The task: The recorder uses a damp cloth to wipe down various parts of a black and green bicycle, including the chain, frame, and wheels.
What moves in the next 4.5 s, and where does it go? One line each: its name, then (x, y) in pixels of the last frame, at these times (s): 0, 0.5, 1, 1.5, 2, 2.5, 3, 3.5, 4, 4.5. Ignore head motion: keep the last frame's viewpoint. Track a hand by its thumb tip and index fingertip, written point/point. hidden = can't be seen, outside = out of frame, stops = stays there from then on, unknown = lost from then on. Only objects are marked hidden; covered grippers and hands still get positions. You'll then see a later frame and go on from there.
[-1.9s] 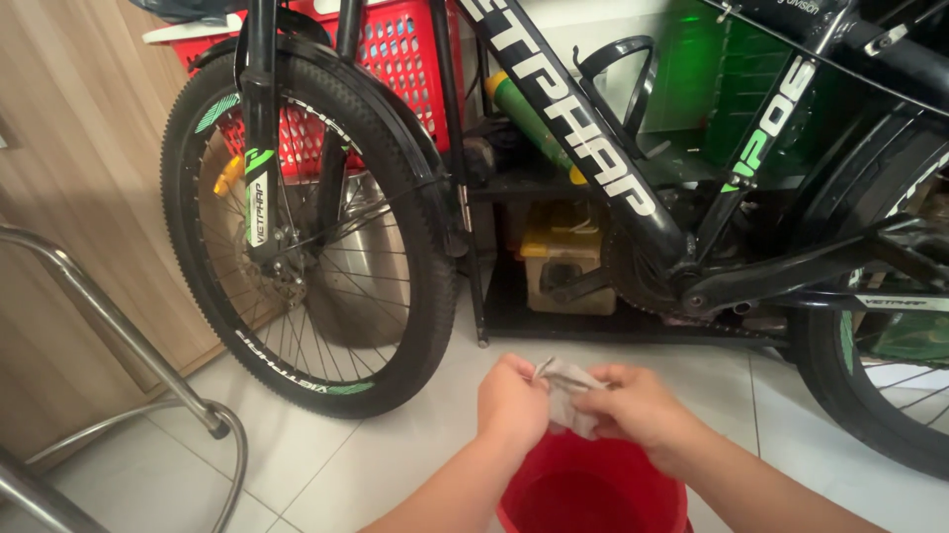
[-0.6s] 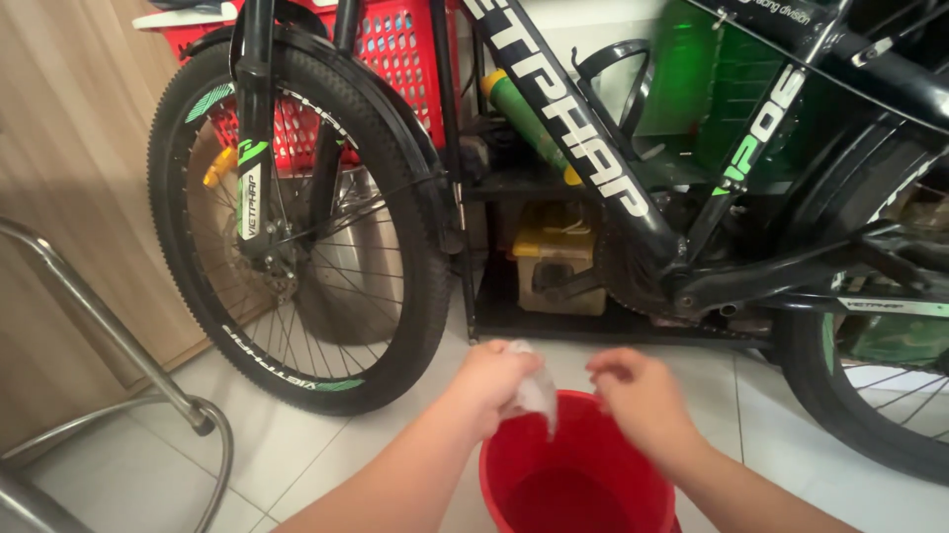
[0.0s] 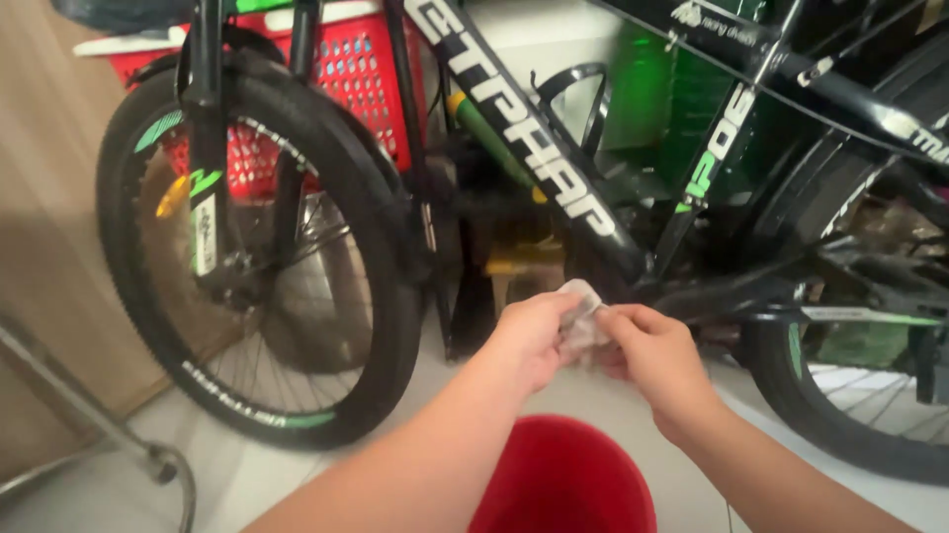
white cleaning cloth: (580, 321) (566, 189) (558, 105) (651, 163) (602, 152) (645, 175) (644, 159) (638, 167) (602, 106) (498, 75)
left hand: (575, 294)/(582, 293) (586, 200)/(587, 189) (557, 130)/(574, 105) (647, 169)/(641, 165) (636, 190)/(630, 192) (639, 190)/(643, 191) (637, 176)/(654, 173) (626, 178)/(635, 177) (604, 146)/(616, 108) (527, 124)/(535, 84)
right hand: (601, 316)/(591, 321) (616, 295)/(601, 301) (626, 322)/(616, 331) (618, 325)/(607, 335) (643, 366)/(631, 375) (643, 378)/(632, 384) (646, 356)/(630, 361) (633, 354)/(622, 361) (627, 359)/(615, 362) (622, 357)/(612, 361)

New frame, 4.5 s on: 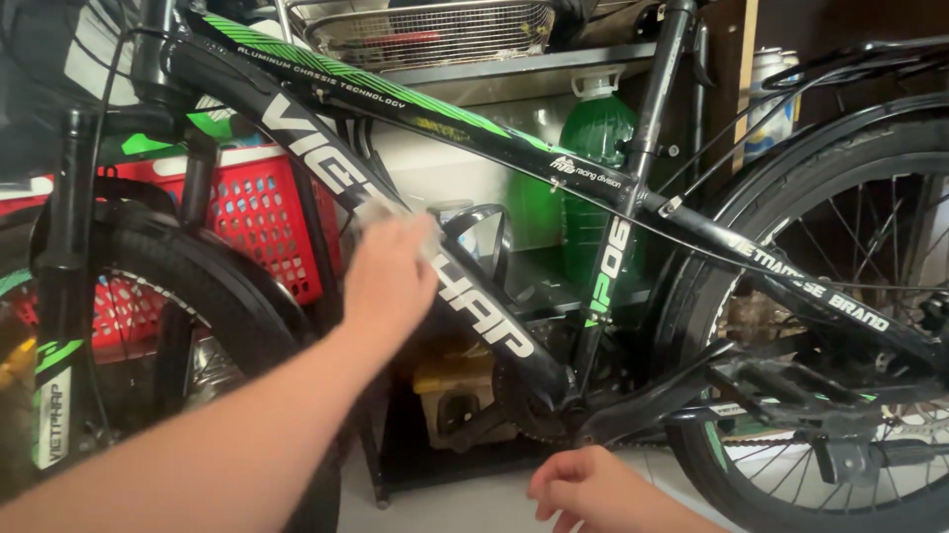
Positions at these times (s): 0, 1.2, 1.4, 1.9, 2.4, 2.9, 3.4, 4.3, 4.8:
white cleaning cloth: (391, 222) (327, 153) (290, 140) (365, 243) (401, 292) (536, 408) (615, 285) (658, 214) (744, 235)
left hand: (425, 266)/(429, 227) (395, 208)/(342, 148) (368, 154)/(296, 122) (342, 186)/(357, 188) (397, 254)/(410, 260) (546, 387)/(553, 385) (539, 390)/(545, 387) (535, 375)/(543, 378) (539, 386)/(548, 392)
right hand: (546, 498)/(538, 501) (529, 512)/(529, 523) (535, 519)/(532, 529) (535, 525)/(529, 532) outside (565, 379)/(544, 384) (632, 283)/(630, 265) (676, 213)/(663, 204) (762, 230)/(767, 219)

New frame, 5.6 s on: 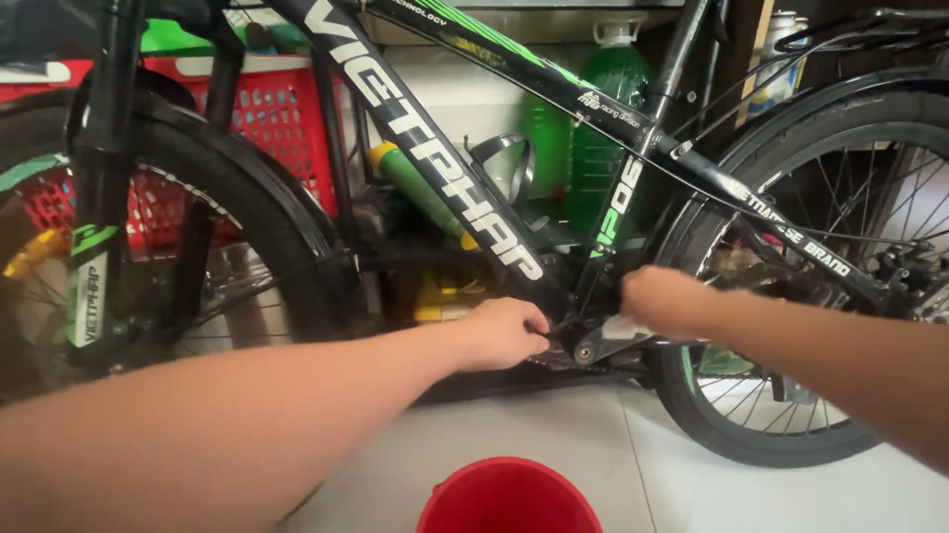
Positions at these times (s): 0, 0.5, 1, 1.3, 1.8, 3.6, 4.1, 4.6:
white cleaning cloth: (623, 323) (670, 321) (723, 217) (723, 183) (723, 96) (820, 216) (896, 299) (869, 411)
left hand: (544, 344)/(542, 331) (535, 345)/(535, 345) (552, 370)/(555, 367) (544, 387)/(546, 386) (546, 394)/(547, 396) unknown
right hand: (624, 327)/(635, 320) (680, 319)/(663, 315) (744, 195)/(739, 186) (739, 175)/(744, 163) (738, 97)/(745, 88) (847, 217)/(839, 201) (926, 302)/(916, 286) (890, 417)/(894, 408)

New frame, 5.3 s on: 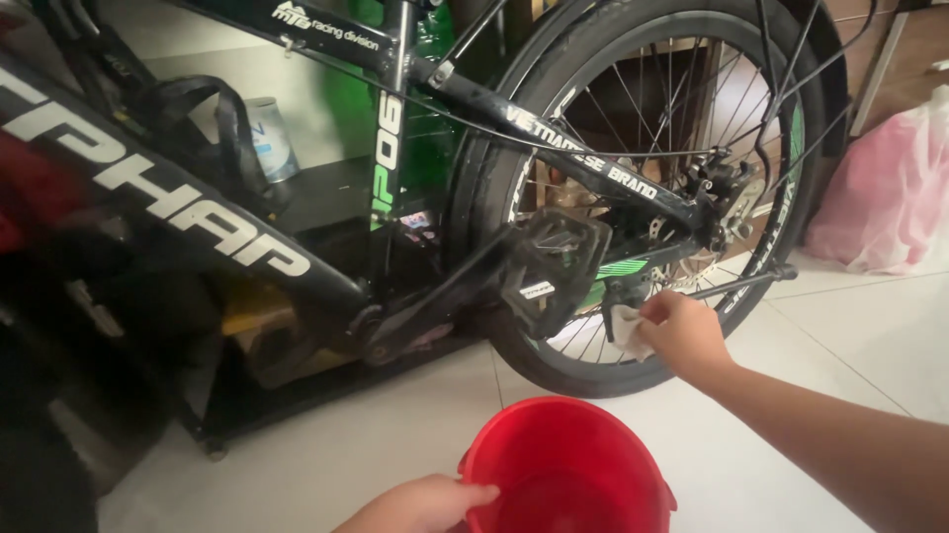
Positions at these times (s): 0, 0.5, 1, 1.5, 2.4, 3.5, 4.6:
white cleaning cloth: (630, 330) (634, 320) (633, 331) (606, 356) (537, 312) (470, 308) (514, 250)
red plastic bucket: (564, 474) (579, 475) (593, 491) (584, 490) stops
black bicycle pedal: (553, 271) (553, 271) (553, 271) (553, 271) (553, 271) (584, 305) (571, 294)
left hand: (487, 481)/(496, 505) (499, 449)/(503, 482) (513, 461)/(503, 464) (537, 389)/(532, 372) (505, 286)/(525, 282) (474, 320)/(480, 300) (519, 213)/(511, 219)
right hand: (647, 325)/(649, 312) (645, 320)/(649, 315) (646, 326)/(651, 316) (625, 347)/(614, 331) (585, 352)/(576, 347) (611, 277)/(632, 253) (617, 267)/(621, 271)

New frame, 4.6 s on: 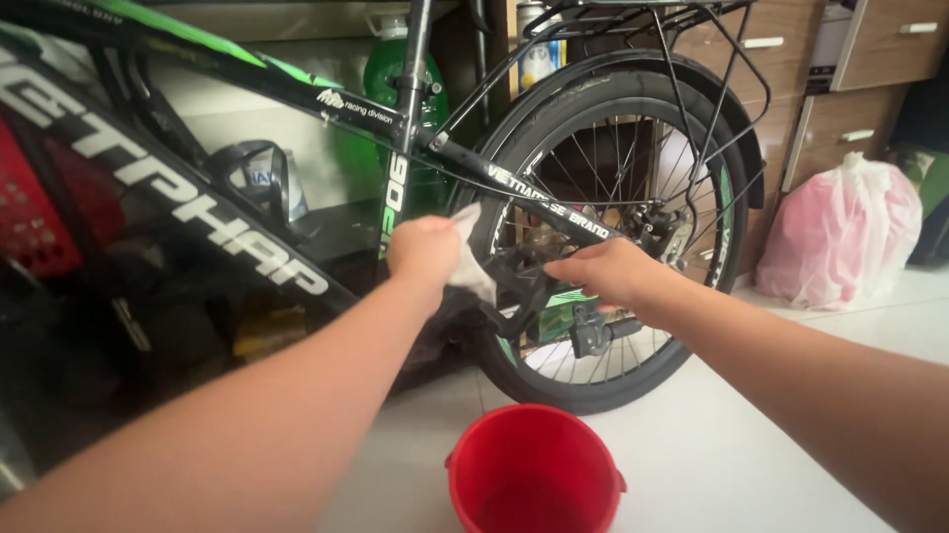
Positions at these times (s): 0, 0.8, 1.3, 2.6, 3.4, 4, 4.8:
white cleaning cloth: (469, 258) (464, 257) (420, 260) (471, 326) (439, 208) (455, 194) (459, 176)
left hand: (471, 226)/(467, 232) (470, 243)/(462, 240) (419, 265)/(434, 244) (445, 321)/(444, 316) (442, 199)/(440, 185) (454, 211)/(452, 202) (451, 223)/(465, 167)
right hand: (550, 268)/(559, 274) (545, 267)/(551, 269) (550, 263)/(547, 269) (543, 263)/(539, 271) (571, 220)/(573, 222) (575, 237)/(568, 239) (579, 242)/(572, 245)

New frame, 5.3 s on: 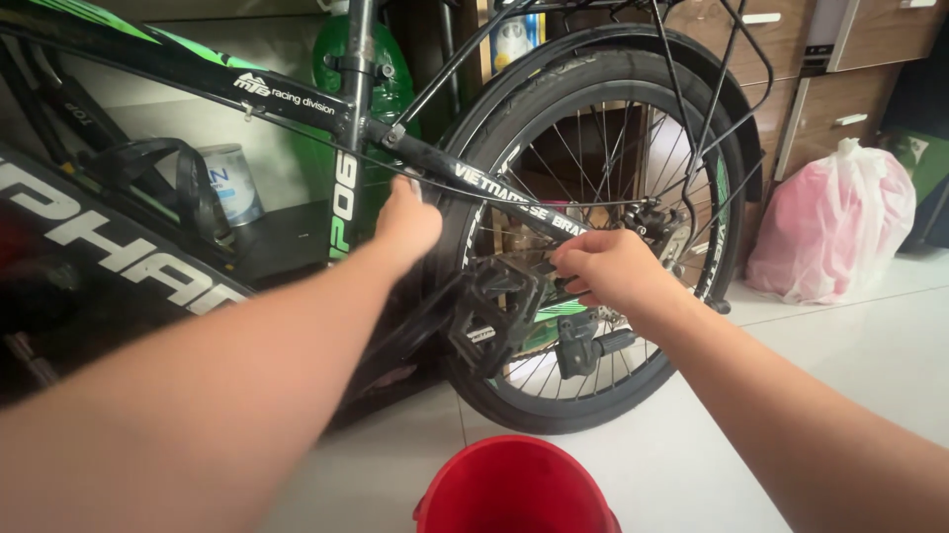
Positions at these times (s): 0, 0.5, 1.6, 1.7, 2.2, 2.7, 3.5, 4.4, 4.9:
white cleaning cloth: (414, 187) (424, 241) (589, 275) (588, 297) (687, 350) (617, 301) hidden (608, 280) (628, 197)
left hand: (421, 210)/(411, 180) (404, 225)/(411, 199) (527, 262)/(557, 242) (535, 263)/(573, 253) (579, 275)/(613, 267) (592, 339)/(615, 335) (598, 320)/(616, 320) (585, 336)/(603, 336) (585, 342)/(605, 330)
right hand: (565, 259)/(554, 261) (571, 257)/(558, 257) (624, 257)/(596, 239) (651, 243)/(606, 256) (698, 325)/(676, 324) (641, 293)/(630, 281) (570, 336)/(564, 319) (615, 267)/(608, 265) (647, 174)/(647, 165)

